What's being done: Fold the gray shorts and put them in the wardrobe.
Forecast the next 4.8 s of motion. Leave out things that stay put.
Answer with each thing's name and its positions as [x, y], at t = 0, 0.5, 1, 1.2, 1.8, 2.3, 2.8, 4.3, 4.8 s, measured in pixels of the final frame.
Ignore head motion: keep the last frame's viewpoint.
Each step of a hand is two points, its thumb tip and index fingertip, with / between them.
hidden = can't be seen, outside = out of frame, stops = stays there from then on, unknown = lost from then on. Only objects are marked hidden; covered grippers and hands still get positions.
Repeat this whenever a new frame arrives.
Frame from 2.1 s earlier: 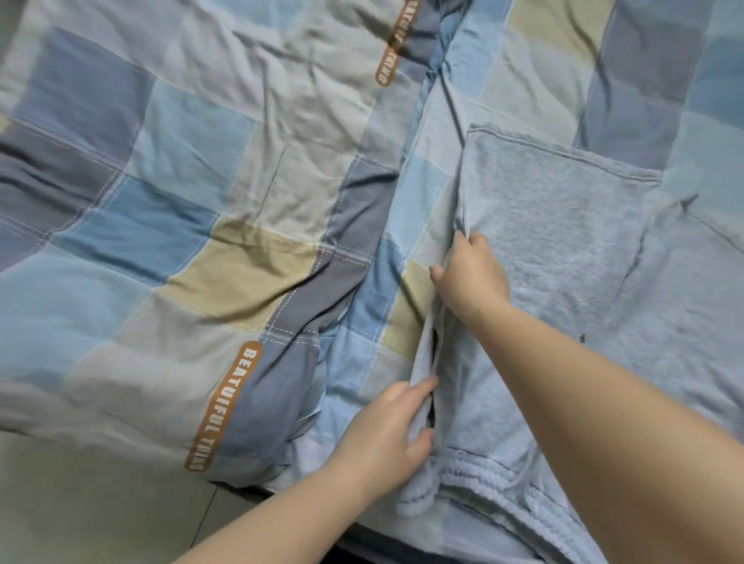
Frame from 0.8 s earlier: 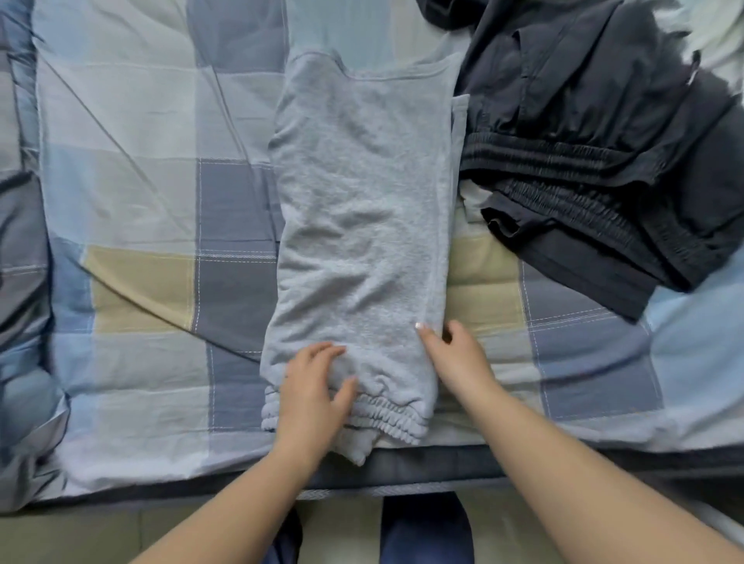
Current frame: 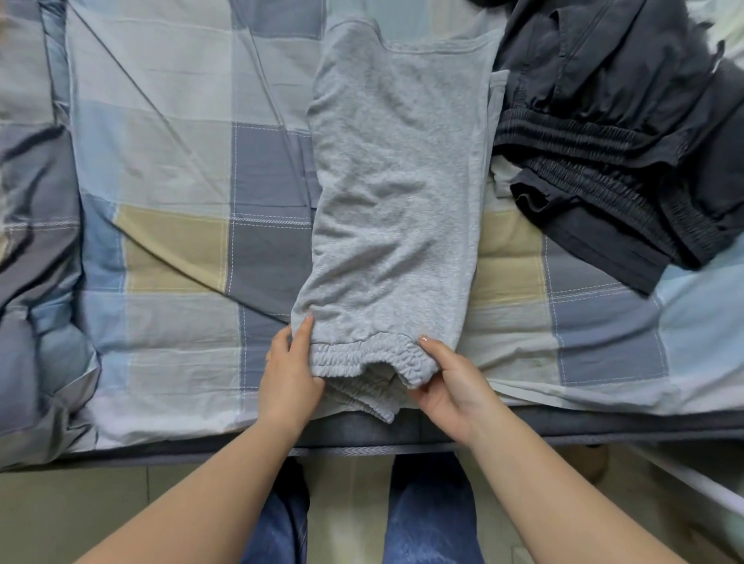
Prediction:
light gray sweat shorts: [399, 215] [382, 222] [379, 230] [369, 270] [371, 274] [386, 202] [378, 206] [382, 333] [378, 334]
left hand: [308, 374]/[307, 312] [318, 396]/[295, 337] [307, 361]/[299, 363] [296, 413]/[294, 420] [276, 332]/[289, 346] [317, 112]/[330, 120] [311, 274]/[303, 265] [362, 324]/[337, 272] [330, 380]/[305, 333]
right hand: [411, 339]/[398, 335] [407, 366]/[416, 368] [411, 380]/[401, 376] [407, 424]/[398, 425] [466, 352]/[444, 361] [498, 128]/[473, 142] [427, 284]/[431, 281] [411, 301]/[440, 257] [420, 370]/[441, 320]

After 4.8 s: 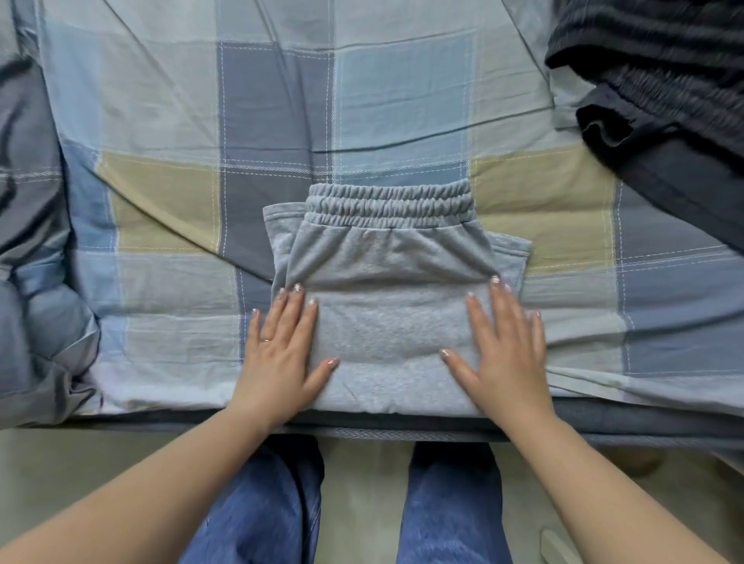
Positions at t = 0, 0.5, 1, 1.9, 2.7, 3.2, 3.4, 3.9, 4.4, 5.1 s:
light gray sweat shorts: [393, 302] [394, 300] [329, 475] hidden hidden hidden hidden hidden outside outside
left hand: [335, 354]/[309, 298] [360, 302]/[332, 270] [185, 396]/[198, 218] unknown
right hand: [442, 346]/[470, 288] [438, 296]/[450, 273] [550, 465]/[579, 424] unknown

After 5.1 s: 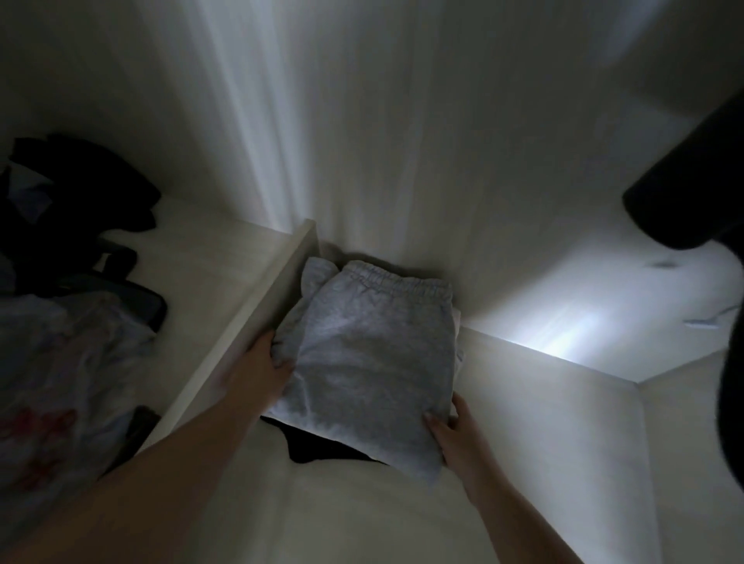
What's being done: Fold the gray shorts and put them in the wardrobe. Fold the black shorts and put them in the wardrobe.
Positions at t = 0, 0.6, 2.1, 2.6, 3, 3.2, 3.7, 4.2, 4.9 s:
light gray sweat shorts: [370, 361] [345, 441] hidden hidden hidden hidden hidden hidden hidden
left hand: [292, 359]/[271, 332] [204, 507]/[211, 485] unknown
right hand: [422, 411]/[437, 387] [323, 489]/[302, 478] unknown

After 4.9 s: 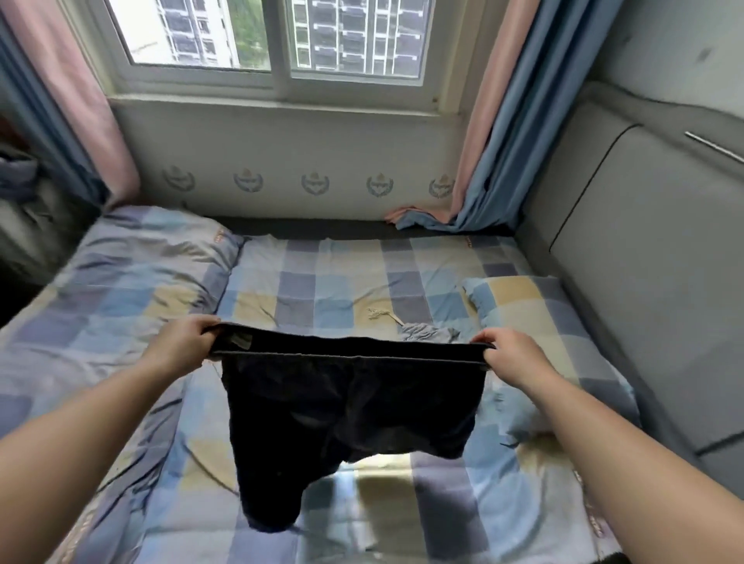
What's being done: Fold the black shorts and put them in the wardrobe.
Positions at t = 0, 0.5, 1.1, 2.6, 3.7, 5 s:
black cargo shorts: [343, 401] [205, 440] [197, 297] [288, 468] [255, 445] [337, 453]
left hand: [210, 333]/[228, 332] [33, 359]/[67, 372] [37, 191]/[69, 190] outside [193, 535]/[184, 507] [369, 517]/[376, 484]
right hand: [491, 354]/[467, 346] [382, 369]/[370, 381] [348, 203]/[327, 199] outside [185, 474]/[180, 455] [383, 446]/[388, 422]

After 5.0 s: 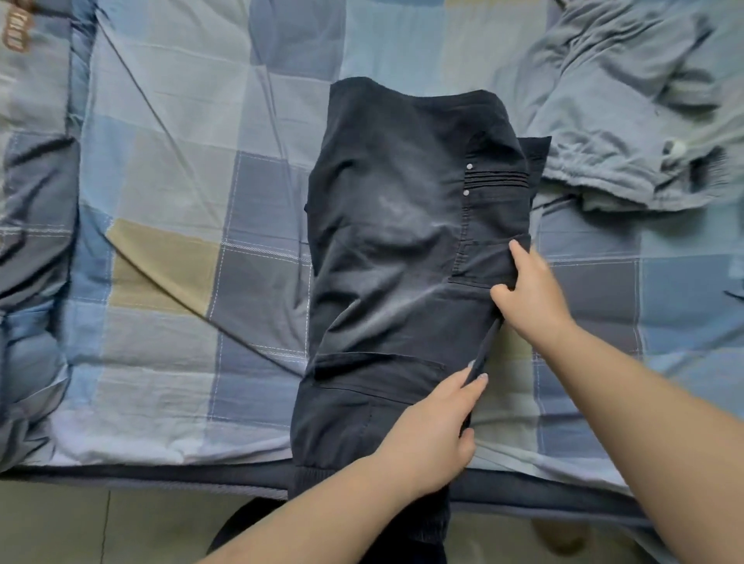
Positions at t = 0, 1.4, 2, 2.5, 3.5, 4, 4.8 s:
black cargo shorts: [401, 279] [388, 323] [388, 311] [406, 267] [411, 267] [401, 268] [421, 278]
left hand: [469, 423]/[488, 363] [319, 509]/[316, 516] [290, 377]/[301, 376] [336, 188]/[341, 191] [308, 317]/[299, 296] [392, 289]/[374, 235] [379, 262]/[371, 263]
right hand: [500, 282]/[514, 235] [425, 498]/[419, 500] [462, 414]/[451, 424] [512, 222]/[498, 233] [488, 339]/[497, 320] [411, 287]/[419, 239] [465, 282]/[474, 266]

